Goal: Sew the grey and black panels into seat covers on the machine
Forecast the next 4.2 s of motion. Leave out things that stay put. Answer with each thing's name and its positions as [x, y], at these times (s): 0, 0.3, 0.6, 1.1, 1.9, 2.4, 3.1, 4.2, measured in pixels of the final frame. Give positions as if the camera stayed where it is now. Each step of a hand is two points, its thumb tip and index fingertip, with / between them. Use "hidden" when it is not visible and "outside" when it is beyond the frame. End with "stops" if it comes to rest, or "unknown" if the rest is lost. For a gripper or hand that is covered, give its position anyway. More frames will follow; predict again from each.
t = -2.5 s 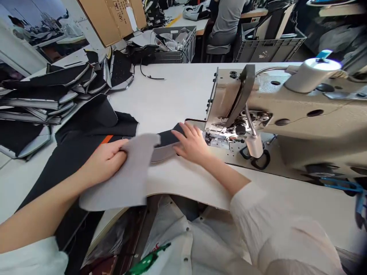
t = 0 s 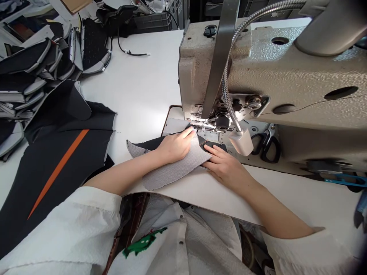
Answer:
curved black panel: [150, 145] [151, 145] [148, 148] [150, 148] [158, 131] [159, 108] [160, 105] [157, 110]
grey fabric panel: [175, 164] [177, 164] [174, 166] [177, 167] [174, 166] [164, 136] [175, 144] [176, 142]
left hand: [188, 143]/[194, 132] [188, 141]/[194, 132] [189, 143]/[193, 133] [189, 142]/[195, 133] [198, 169]/[198, 147] [186, 146]/[196, 139] [184, 143]/[187, 128] [184, 142]/[184, 125]

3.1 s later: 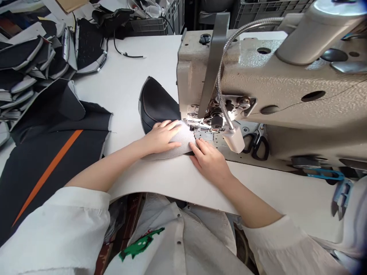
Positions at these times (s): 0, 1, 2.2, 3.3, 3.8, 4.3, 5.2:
curved black panel: [158, 105] [157, 110] [120, 121] [120, 113] stops
grey fabric panel: [172, 144] [171, 142] [138, 146] [132, 144] stops
blue thread snips: [341, 199] [341, 199] [341, 199] [341, 199] [341, 199] [341, 199] [303, 183]
left hand: [181, 143]/[183, 128] [181, 142]/[180, 126] [132, 134]/[135, 129] [221, 165]/[218, 144] [219, 167]/[226, 158] [213, 189]/[222, 192] [206, 206]/[209, 206]
right hand: [192, 155]/[191, 144] [192, 153]/[190, 143] [230, 139]/[226, 129] [221, 141]/[217, 132] [279, 194]/[266, 180] [340, 225]/[316, 194] [308, 193]/[307, 183]

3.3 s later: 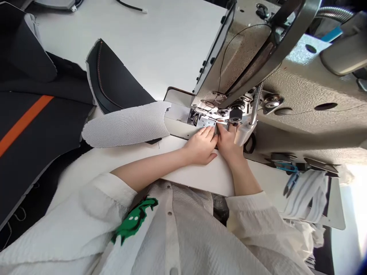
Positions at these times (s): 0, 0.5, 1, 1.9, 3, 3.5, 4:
blue thread snips: [291, 183] [291, 183] [291, 183] [271, 172] hidden hidden hidden
metal slide plate: [206, 123] [214, 127] [214, 127] [214, 127] hidden hidden hidden
left hand: [216, 154]/[216, 135] [215, 155]/[222, 148] [210, 174]/[216, 178] [200, 188]/[202, 188] [203, 190]/[205, 188] unknown
right hand: [220, 132]/[217, 123] [258, 180]/[250, 169] [288, 201]/[279, 181] [275, 180]/[275, 173] [207, 121]/[209, 126] unknown

